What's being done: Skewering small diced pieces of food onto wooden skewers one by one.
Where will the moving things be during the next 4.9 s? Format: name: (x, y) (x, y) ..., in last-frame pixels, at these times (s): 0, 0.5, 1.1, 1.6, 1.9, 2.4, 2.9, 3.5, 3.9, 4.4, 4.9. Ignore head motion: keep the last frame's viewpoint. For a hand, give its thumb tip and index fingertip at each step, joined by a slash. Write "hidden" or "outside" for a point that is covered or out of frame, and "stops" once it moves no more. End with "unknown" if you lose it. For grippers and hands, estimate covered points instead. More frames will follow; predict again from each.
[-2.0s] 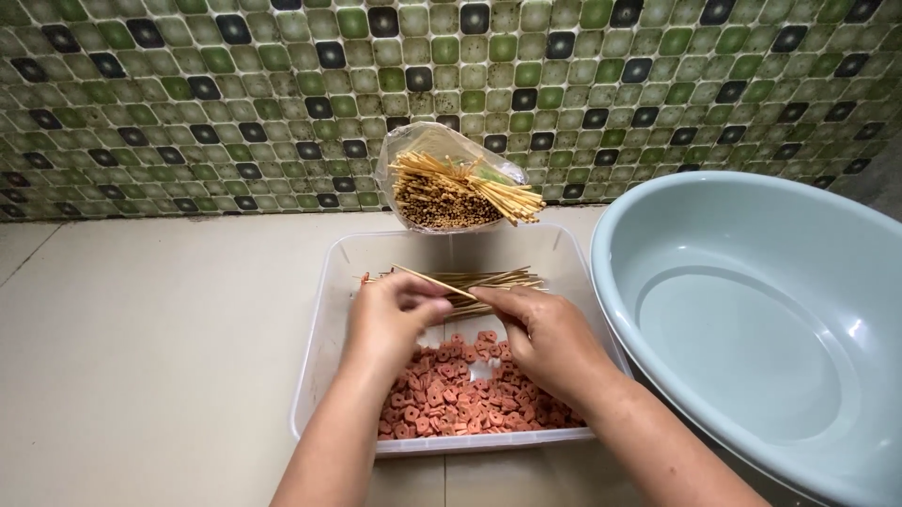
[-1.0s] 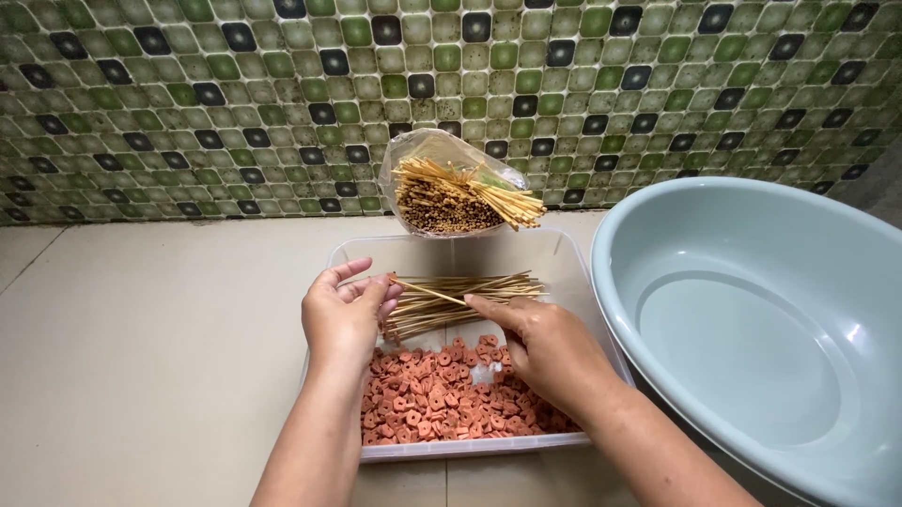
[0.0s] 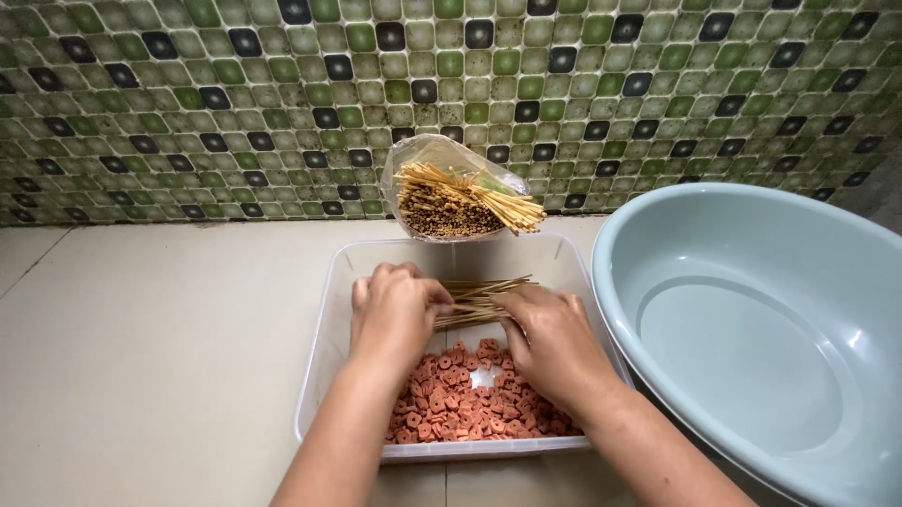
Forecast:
wooden skewer: hidden hidden hidden (512, 280) (512, 284) (484, 284) (473, 316) (475, 304) (471, 299) (461, 298) (458, 298)
small pink food slice: hidden hidden hidden hidden hidden hidden hidden (514, 413) (456, 339) (401, 268) (391, 265)
left hand: (436, 310)/(444, 307) (526, 219)/(508, 188) (514, 214)/(508, 204) (542, 406)/(557, 394) (512, 415)/(529, 414) (509, 440)/(512, 420) (504, 419)/(504, 408) (496, 432)/(502, 410) (470, 335)/(473, 318) (392, 271)/(389, 261) (389, 272)/(389, 257)
right hand: (508, 318)/(491, 305) (503, 322)/(490, 298) (496, 323)/(484, 306) (542, 261)/(504, 264) (502, 302)/(482, 290) (511, 312)/(479, 280) (514, 338)/(491, 326) (514, 328)/(497, 313) (502, 321)/(477, 301) (516, 340)/(460, 292) (509, 337)/(461, 298)

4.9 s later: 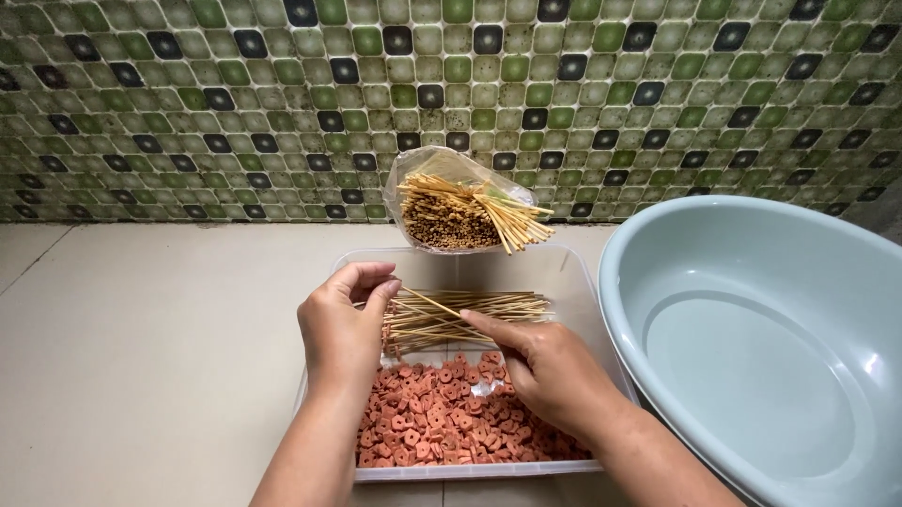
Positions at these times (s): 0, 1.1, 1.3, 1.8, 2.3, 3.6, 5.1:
left hand: (391, 287)/(391, 272) (383, 288)/(374, 275) (387, 290)/(377, 275) (397, 295)/(390, 269) (409, 305)/(408, 287) (496, 241)/(513, 222) (529, 461)/(528, 435)
right hand: (512, 357)/(464, 316) (516, 363)/(463, 316) (515, 362)/(462, 318) (517, 364)/(465, 318) (515, 361)/(467, 322) (512, 353)/(492, 330) (512, 342)/(483, 311)

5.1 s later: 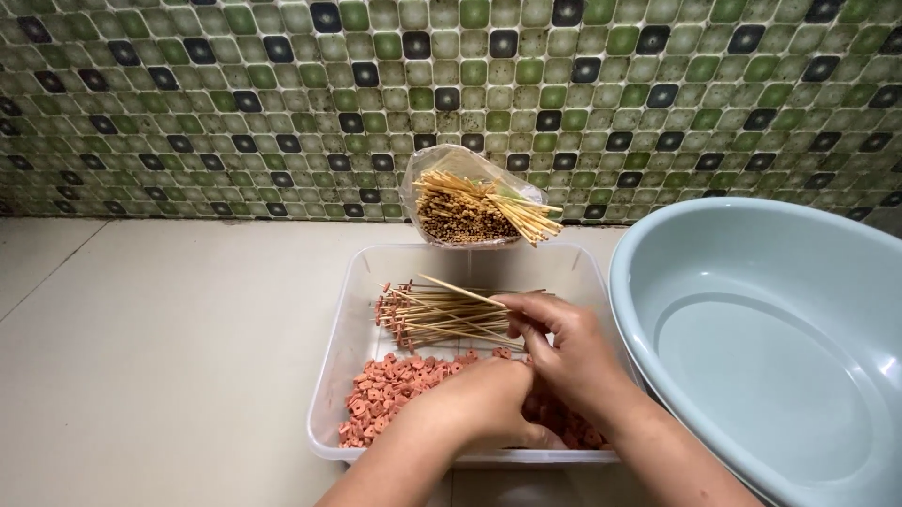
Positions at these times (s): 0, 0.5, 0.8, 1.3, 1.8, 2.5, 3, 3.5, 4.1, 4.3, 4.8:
wooden skewer: (493, 301) (492, 304) (494, 303) (491, 301) (482, 306) (475, 320) (479, 318) (491, 331) hidden hidden hidden
left hand: (540, 448)/(539, 424) (546, 450)/(550, 438) (543, 437)/(539, 429) (514, 410)/(519, 404) (458, 311)/(458, 308) (419, 300)/(420, 298) (436, 307)/(428, 289) (456, 320)/(462, 322) (507, 229)/(485, 225) (520, 235)/(515, 227) (533, 210)/(545, 192)
right hand: (525, 334)/(497, 303) (520, 334)/(495, 308) (521, 332)/(499, 305) (523, 336)/(494, 302) (522, 349)/(478, 300) (517, 356)/(477, 320) (516, 351)/(482, 319) (514, 349)/(494, 326) (518, 340)/(500, 308) (515, 338)/(500, 312) (522, 339)/(497, 297)

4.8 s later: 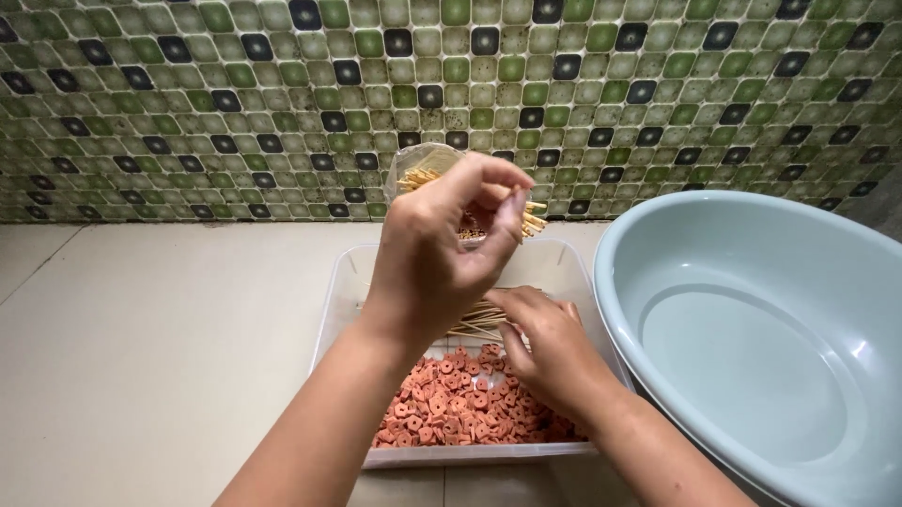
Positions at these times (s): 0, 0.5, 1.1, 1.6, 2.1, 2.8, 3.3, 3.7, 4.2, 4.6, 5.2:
wooden skewer: hidden (499, 294) (476, 311) (478, 311) (470, 282) (465, 303) (465, 307) (469, 310) (478, 316) stops
left hand: (514, 203)/(525, 185) (521, 412)/(536, 406) (538, 445)/(537, 421) (503, 440)/(524, 441) (449, 287)/(448, 270) (406, 265)/(398, 252) (408, 279)/(410, 263) (417, 279)/(418, 253) (441, 301)/(450, 277) (436, 291)/(439, 264) (430, 291)/(424, 276)
right hand: (509, 333)/(483, 292) (491, 329)/(477, 310) (506, 338)/(483, 320) (507, 336)/(487, 318) (505, 332)/(470, 288) (507, 344)/(468, 308) (513, 352)/(470, 313) (506, 341)/(499, 314) (514, 341)/(509, 334) stops

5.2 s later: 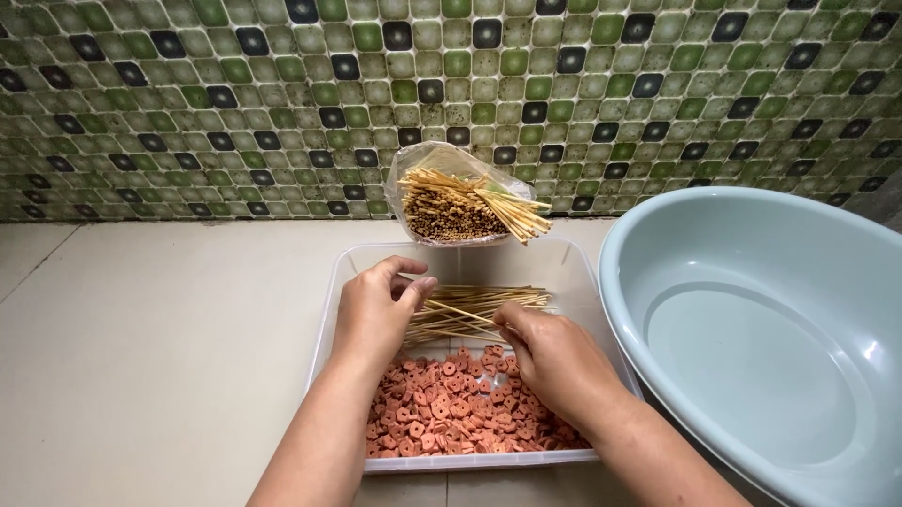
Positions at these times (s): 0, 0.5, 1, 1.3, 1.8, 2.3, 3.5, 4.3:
wooden skewer: hidden hidden hidden hidden hidden hidden (524, 213) (487, 293)
left hand: (428, 289)/(422, 273) (432, 292)/(424, 267) (423, 289)/(425, 266) (418, 287)/(422, 284) (460, 321)/(470, 318) (409, 322)/(430, 304) (542, 217)/(540, 213) (533, 433)/(510, 397)
right hand: (509, 336)/(502, 332) (510, 336)/(504, 331) (512, 337)/(501, 330) (512, 337)/(499, 326) (515, 337)/(500, 325) (513, 339)/(502, 306) (516, 335)/(495, 307) (517, 320)/(490, 302)

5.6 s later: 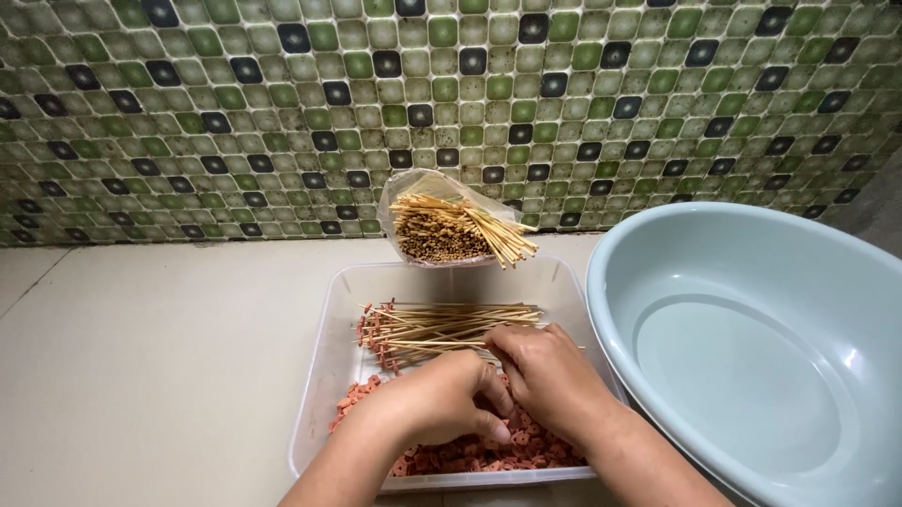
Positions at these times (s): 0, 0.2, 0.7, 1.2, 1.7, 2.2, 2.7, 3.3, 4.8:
wooden skewer: (486, 342) (484, 343) (480, 339) (460, 325) (463, 327) (462, 334) (466, 342) hidden hidden
left hand: (494, 443)/(502, 425) (494, 447)/(504, 423) (484, 402)/(490, 377) (399, 311)/(392, 283) (399, 311)/(390, 283) (398, 324)/(402, 288) (422, 342)/(422, 344) (435, 326)/(441, 310) (544, 468)/(555, 431)
right hand: (501, 363)/(492, 356) (501, 363)/(494, 355) (504, 357)/(471, 337) (512, 365)/(463, 321) (517, 367)/(468, 325) (512, 369)/(468, 333) (507, 353)/(507, 343) (520, 382)/(492, 338) (528, 302)/(497, 298)

